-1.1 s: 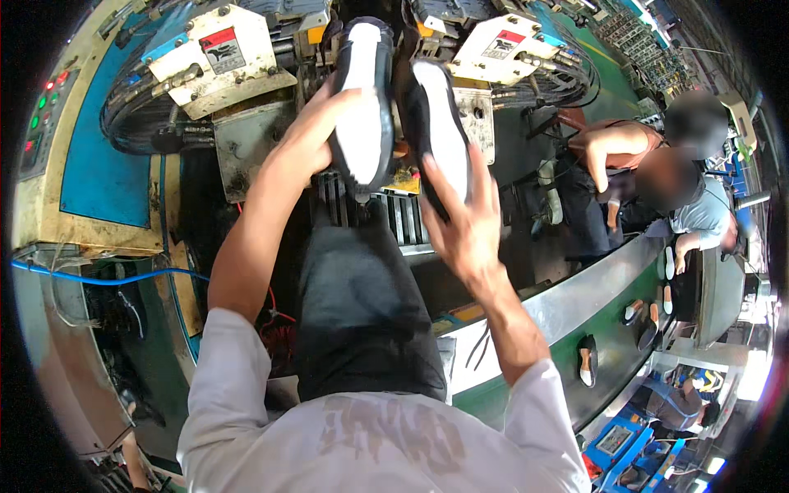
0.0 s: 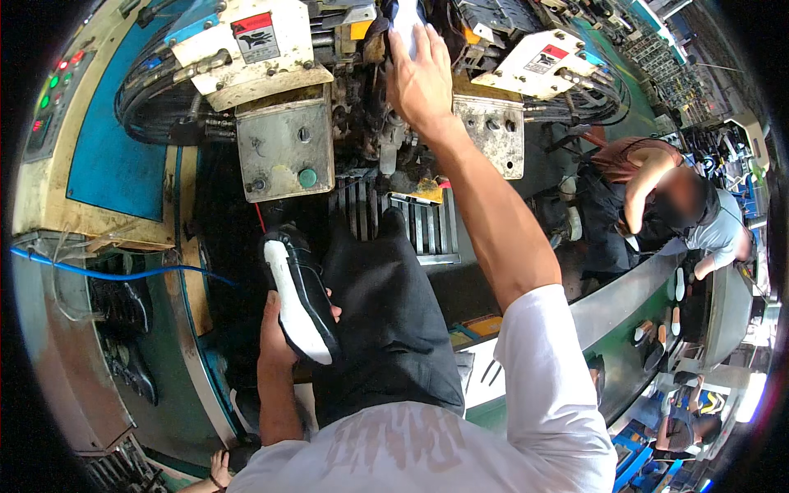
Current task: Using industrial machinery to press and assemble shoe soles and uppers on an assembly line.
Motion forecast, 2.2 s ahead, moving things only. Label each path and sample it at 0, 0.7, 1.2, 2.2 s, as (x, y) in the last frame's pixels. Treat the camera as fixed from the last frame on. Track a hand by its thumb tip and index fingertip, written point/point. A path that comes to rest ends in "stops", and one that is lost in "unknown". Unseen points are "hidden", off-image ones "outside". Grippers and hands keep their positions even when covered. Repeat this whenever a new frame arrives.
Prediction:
black shoe with white insole: (300, 296) (324, 269) (230, 415) hidden
black shoe with white insole: (407, 27) hidden hidden (463, 35)
left hand: (268, 288)/(311, 280) (302, 262)/(326, 246) (223, 412)/(214, 415) (387, 307)/(389, 290)
right hand: (394, 64)/(395, 30) (407, 36)/(404, 4) (389, 248)/(386, 232) (494, 346)/(499, 338)

